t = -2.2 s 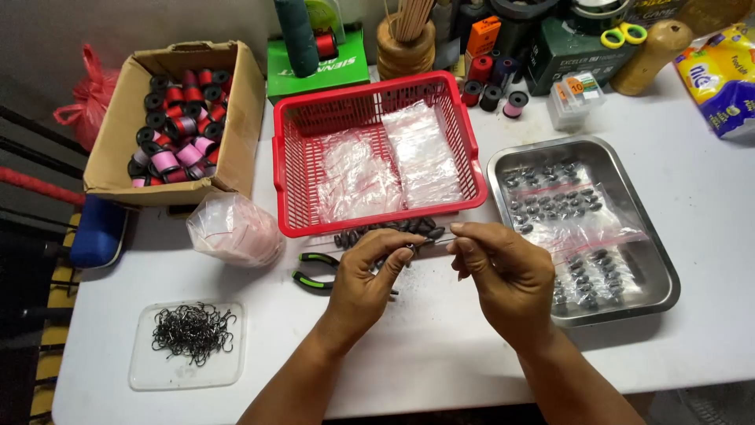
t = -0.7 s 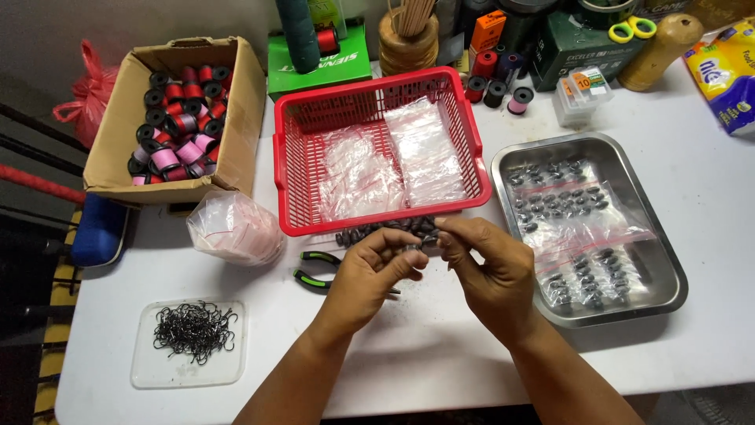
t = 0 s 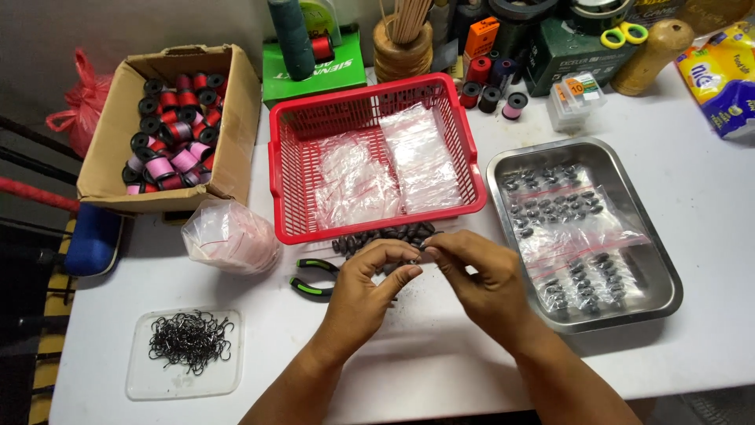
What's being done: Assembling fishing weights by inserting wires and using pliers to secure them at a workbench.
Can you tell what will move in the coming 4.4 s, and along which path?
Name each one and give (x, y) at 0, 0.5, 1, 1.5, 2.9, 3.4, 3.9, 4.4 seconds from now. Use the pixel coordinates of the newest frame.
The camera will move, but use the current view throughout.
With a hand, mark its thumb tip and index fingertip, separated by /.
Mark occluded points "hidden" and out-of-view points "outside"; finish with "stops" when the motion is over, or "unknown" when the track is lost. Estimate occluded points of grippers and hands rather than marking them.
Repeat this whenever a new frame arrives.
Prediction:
thin straight metal wire: (425, 256) (431, 260) (428, 263) (426, 266) (440, 275) (439, 273) (440, 270) (441, 267)
right hand: (429, 247)/(420, 245) (443, 251)/(437, 235) (420, 268)/(408, 255) (434, 255)/(426, 234) (432, 248)/(418, 255) (428, 238)/(415, 228) (418, 245)/(407, 242) (433, 230)/(422, 223)

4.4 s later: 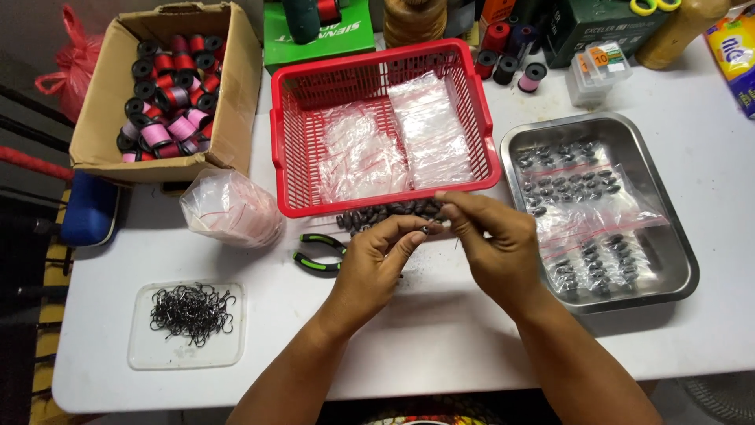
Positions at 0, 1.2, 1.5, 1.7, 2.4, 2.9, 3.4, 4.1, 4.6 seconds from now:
gray oval lead fishing weight: (425, 229) (415, 223) (412, 219) (411, 221) (406, 222) (387, 205) (397, 214) (374, 204) (388, 221)
thin straight metal wire: (455, 242) (474, 226) (521, 216) (492, 196) (464, 210) hidden hidden (457, 211) (457, 211)
left hand: (425, 229)/(436, 223) (414, 225)/(426, 211) (410, 225)/(414, 207) (410, 222)/(414, 207) (407, 225)/(408, 212) (380, 203)/(390, 197) (385, 207)/(398, 216) (371, 207)/(367, 200) (404, 226)/(381, 211)
right hand: (448, 203)/(437, 195) (502, 183)/(491, 180) (529, 159)/(521, 158) (501, 144)/(493, 155) (462, 178)/(472, 183) (457, 198)/(448, 199) (416, 230)/(403, 216) (379, 293)/(384, 287) (377, 290)/(382, 290)

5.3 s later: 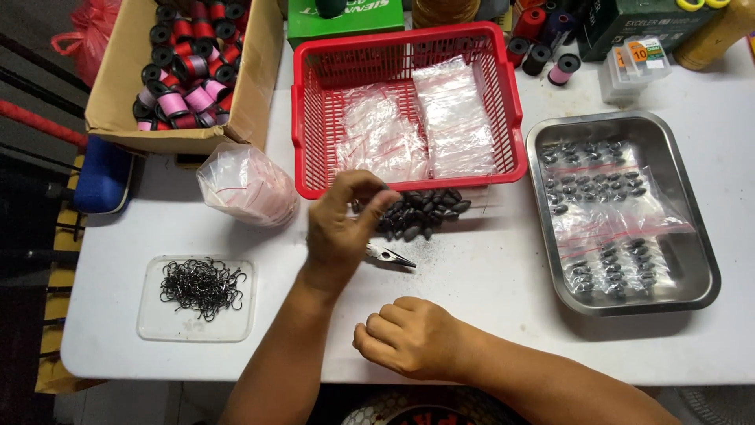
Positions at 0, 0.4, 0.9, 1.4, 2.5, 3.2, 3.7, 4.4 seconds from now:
gray oval lead fishing weight: (390, 192) (423, 209) (407, 193) (404, 191) (404, 190) (395, 177) (433, 223) (451, 242)
left hand: (394, 199)/(382, 191) (433, 222)/(412, 200) (411, 201)/(402, 189) (407, 197)/(400, 185) (408, 197)/(400, 185) (399, 182)/(394, 171) (436, 223)/(435, 209) (422, 256)/(435, 236)
right hand: (356, 332)/(365, 333) (366, 322)/(373, 324) (366, 321)/(378, 322) (368, 321)/(380, 322) (379, 313)/(384, 314) (407, 331)/(416, 327) (441, 237)/(448, 220) (457, 242)/(447, 228)

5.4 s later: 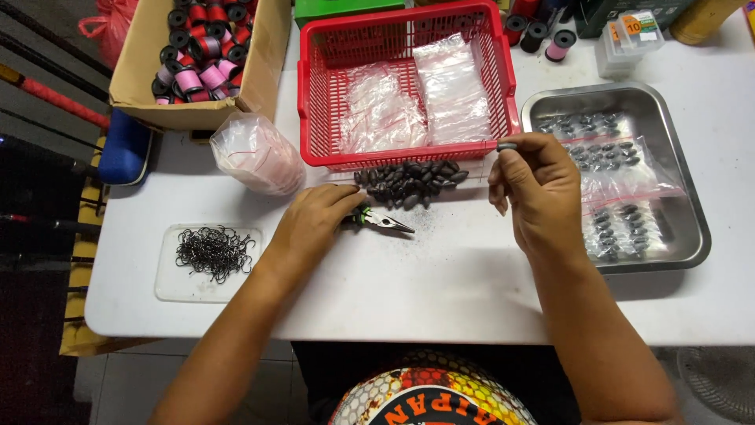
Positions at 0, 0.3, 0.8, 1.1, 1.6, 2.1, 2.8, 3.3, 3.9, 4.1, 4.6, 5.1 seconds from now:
gray oval lead fishing weight: (507, 146) (495, 150) (413, 262) (436, 252) (525, 254) (456, 275) (437, 296) (451, 266) (446, 249) (423, 259) (491, 138) (476, 134)
green and black long-nose pliers: (365, 217) (363, 216) (406, 220) (418, 222) (423, 230) (424, 237) (425, 236) (430, 247) (422, 229) (406, 218) (403, 196) (401, 206)
left hand: (349, 206)/(363, 198) (351, 201)/(363, 202) (399, 233)/(392, 215) (405, 236)/(399, 233) (409, 240)/(409, 255) (422, 244)/(418, 259) (418, 238)/(413, 260) (419, 254)/(412, 270) (410, 227)/(417, 212) (447, 207)/(452, 210) (446, 169)/(444, 172) (435, 163)/(441, 169)
right hand: (504, 150)/(503, 141) (494, 153)/(492, 147) (410, 265)/(402, 258) (437, 256)/(431, 256) (516, 261)/(510, 249) (457, 278)/(441, 282) (437, 300)/(425, 299) (459, 265)/(450, 273) (453, 249)/(441, 265) (426, 263)/(402, 263) (499, 138)/(480, 129) (487, 123)/(475, 136)

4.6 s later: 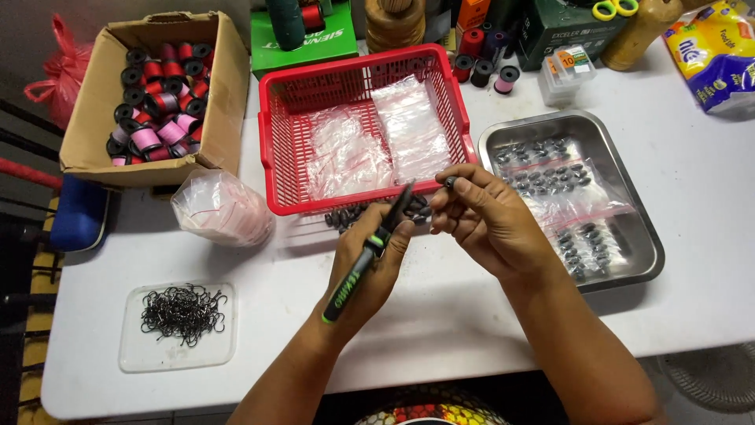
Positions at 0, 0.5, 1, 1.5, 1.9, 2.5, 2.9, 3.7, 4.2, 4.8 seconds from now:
gray oval lead fishing weight: (451, 182) (437, 176) (427, 189) (426, 191) (424, 194) (430, 188) (418, 195) (415, 211) (416, 205) hidden
green and black long-nose pliers: (373, 246) (371, 250) (373, 252) (375, 259) (379, 257) (373, 250) (380, 258) (377, 274) (379, 269) (381, 275)
left hand: (410, 220)/(410, 220) (400, 212)/(407, 215) (394, 210)/(402, 219) (395, 220)/(402, 227) (408, 222)/(415, 232) (399, 215)/(415, 218) (403, 222)/(401, 250) (402, 245)/(391, 263) (404, 240)/(393, 258) (404, 247)/(393, 263)
right hand: (458, 182)/(440, 174) (446, 166)/(437, 177) (432, 190)/(421, 176) (427, 193)/(423, 179) (428, 200)/(421, 189) (433, 190)/(430, 185) (417, 198)/(414, 183) (418, 218)/(411, 209) (418, 212)/(411, 206) (410, 225)/(403, 216)

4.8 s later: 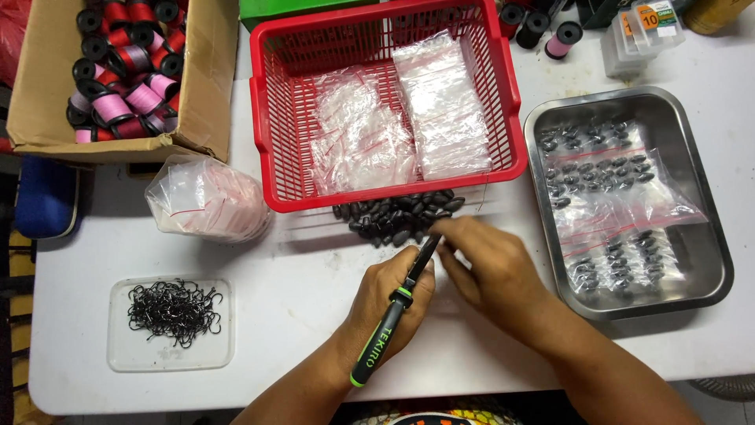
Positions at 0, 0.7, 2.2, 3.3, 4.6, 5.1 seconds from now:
gray oval lead fishing weight: hidden hidden (463, 221) (446, 232) (435, 260) (455, 224)
green and black long-nose pliers: (400, 300) (397, 306) (393, 309) (398, 309) (395, 314) (394, 314)
right hand: (440, 244)/(432, 234) (431, 264)/(425, 256) (471, 221)/(458, 216) (447, 238)/(443, 228) (434, 266)/(428, 255) (461, 223)/(451, 225)

